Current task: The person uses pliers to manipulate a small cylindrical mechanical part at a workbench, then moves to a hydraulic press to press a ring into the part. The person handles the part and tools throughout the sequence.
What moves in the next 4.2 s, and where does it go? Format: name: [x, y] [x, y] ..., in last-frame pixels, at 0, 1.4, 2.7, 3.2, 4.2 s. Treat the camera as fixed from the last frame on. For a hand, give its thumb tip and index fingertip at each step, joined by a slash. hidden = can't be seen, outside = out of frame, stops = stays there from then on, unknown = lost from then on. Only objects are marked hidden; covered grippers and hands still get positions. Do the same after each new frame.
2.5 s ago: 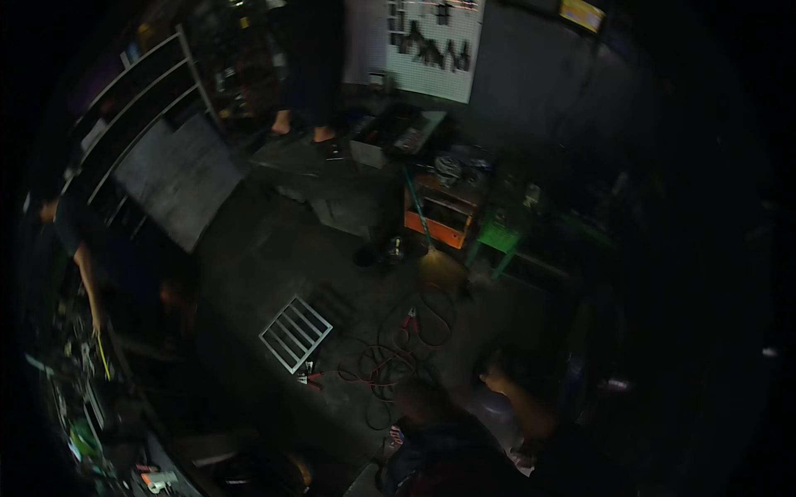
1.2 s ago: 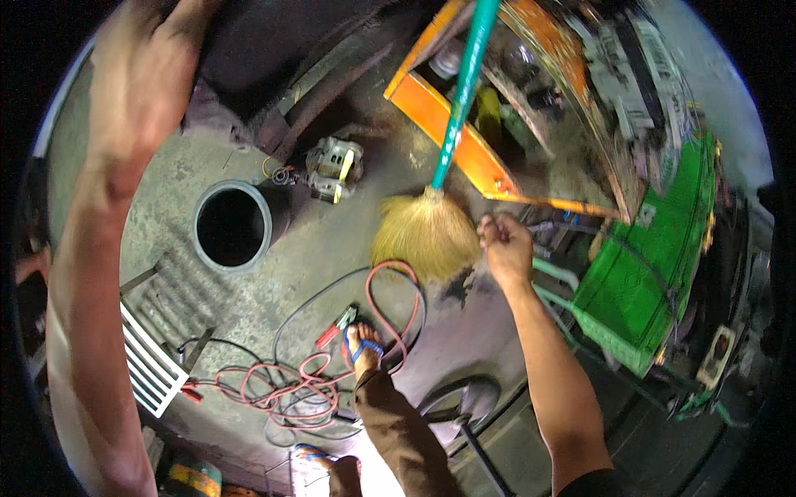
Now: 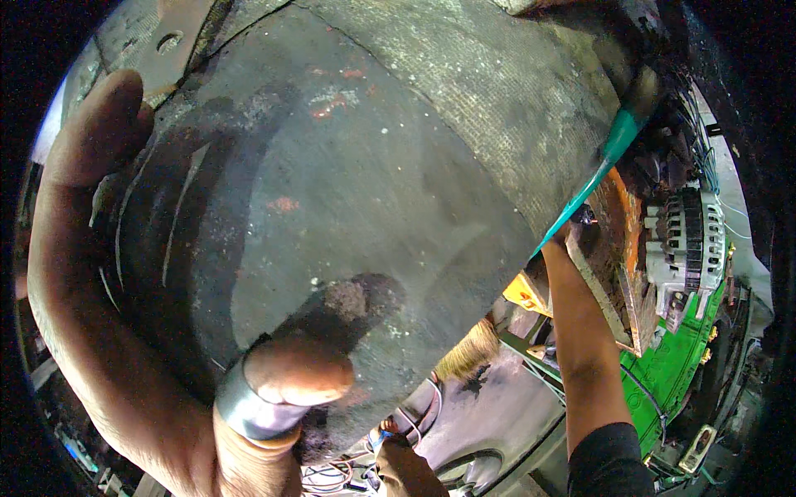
left hand: [333, 347]/[86, 132] outside unknown

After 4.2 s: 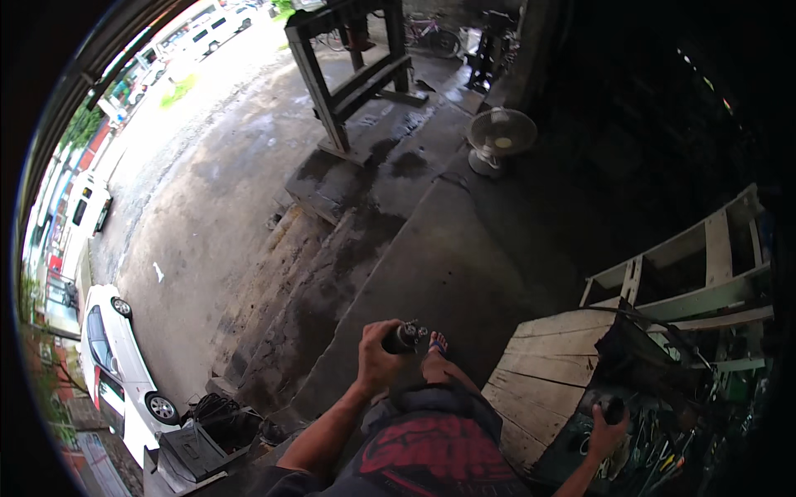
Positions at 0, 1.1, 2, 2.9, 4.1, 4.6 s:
cylindrical metal housing: [407, 338] [539, 159] [630, 147] [691, 201] [705, 304] [701, 309]
short steel rod: [612, 410] [567, 176] [628, 160] [680, 196] [689, 226] [683, 221]
left hand: [411, 350]/[402, 324] [516, 154]/[534, 139] [625, 137]/[637, 136] [690, 188]/[696, 201] [703, 302]/[709, 316] [701, 311]/[702, 322]
right hand: [598, 407]/[622, 405] [552, 160]/[556, 169] [640, 161]/[633, 163] [692, 208]/[684, 205] [696, 235]/[688, 233] [690, 236]/[686, 232]

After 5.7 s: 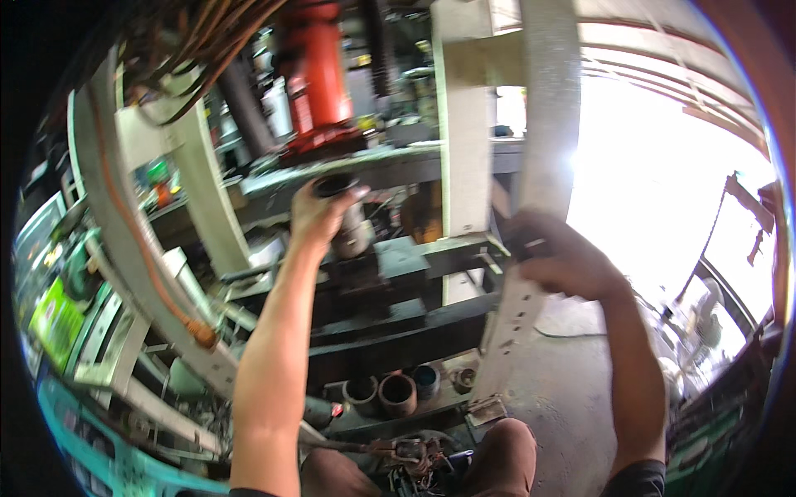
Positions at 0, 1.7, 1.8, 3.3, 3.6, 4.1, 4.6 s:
cylindrical metal housing: [346, 217] [351, 217] [349, 218] [342, 202] [337, 204] [333, 205] [342, 201]
short steel rod: [529, 245] [359, 204] [358, 201] [341, 174] [330, 181] [327, 185] [338, 175]
left hand: [363, 193]/[350, 180] [382, 228]/[343, 192] [381, 226]/[342, 191] [372, 213]/[346, 187] [364, 215]/[339, 185] [363, 217]/[336, 183] [371, 209]/[345, 186]
right hand: [521, 261]/[511, 234] [333, 213]/[337, 172] [336, 211]/[340, 170] [363, 88]/[370, 75] [346, 107]/[367, 110] [332, 118]/[354, 114] [356, 104]/[368, 108]

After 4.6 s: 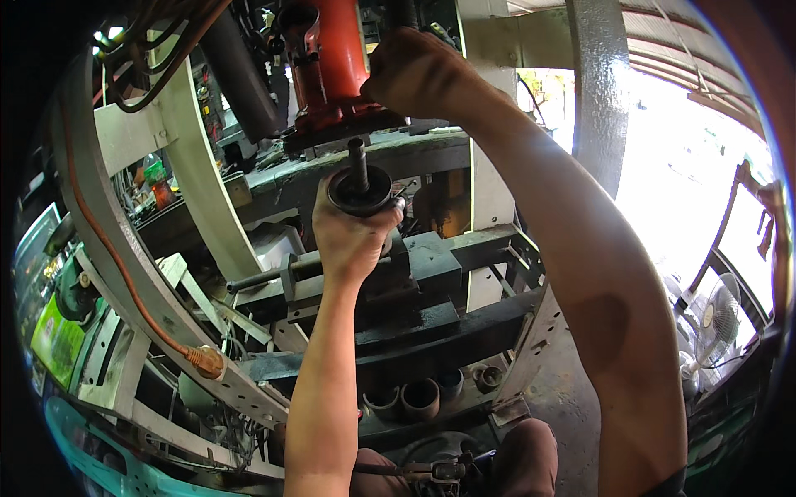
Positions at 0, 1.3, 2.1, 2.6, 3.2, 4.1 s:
cylindrical metal housing: [363, 196] [368, 195] [375, 230] [375, 230] [375, 231] [371, 222]
left hand: [398, 204]/[366, 178] [400, 201]/[373, 176] [398, 196]/[388, 186] [393, 194]/[383, 184] [390, 198]/[380, 187] [389, 193]/[374, 184]

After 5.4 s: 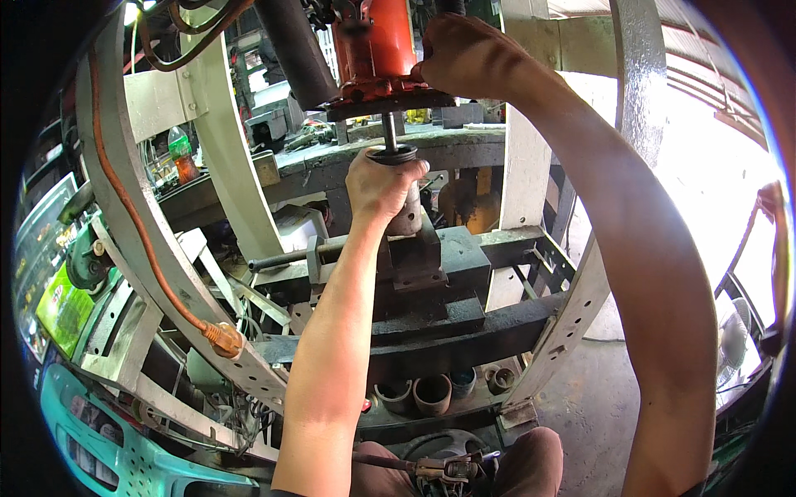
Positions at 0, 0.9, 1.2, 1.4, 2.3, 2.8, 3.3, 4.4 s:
left hand: [425, 168]/[413, 163] [425, 167]/[410, 162] [426, 167]/[412, 164] [426, 165]/[411, 164] [420, 164]/[407, 164] [430, 167]/[405, 160] [412, 119]/[398, 120] [405, 116]/[396, 114]
right hand: [432, 66]/[442, 65] [350, 9]/outside [337, 6]/outside [332, 3]/outside outside outside outside outside

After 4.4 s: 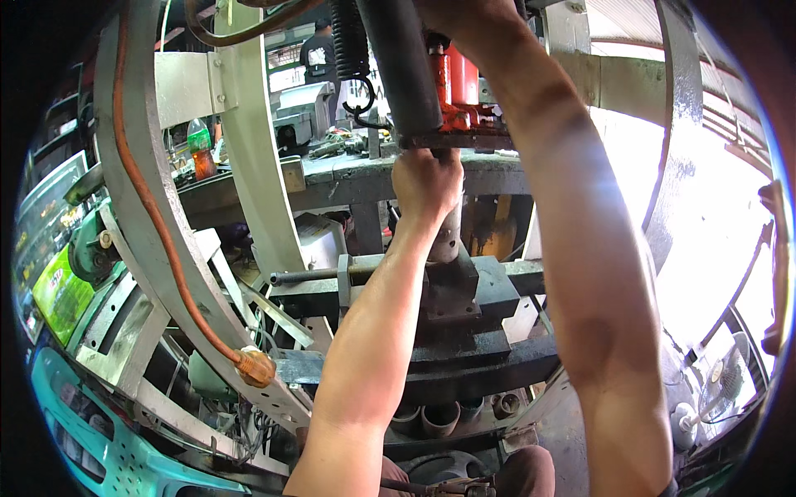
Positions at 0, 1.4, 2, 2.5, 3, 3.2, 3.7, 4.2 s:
left hand: [450, 140]/[440, 136] [449, 148]/[435, 131] [423, 155]/[411, 145] [430, 161]/[418, 148] [451, 151]/[440, 141] [464, 144]/[450, 152] [464, 147]/[455, 145] [460, 151]/[454, 152]
right hand: outside outside [326, 132]/[332, 119] [376, 353]/[371, 334] [392, 37]/[383, 20] outside outside outside

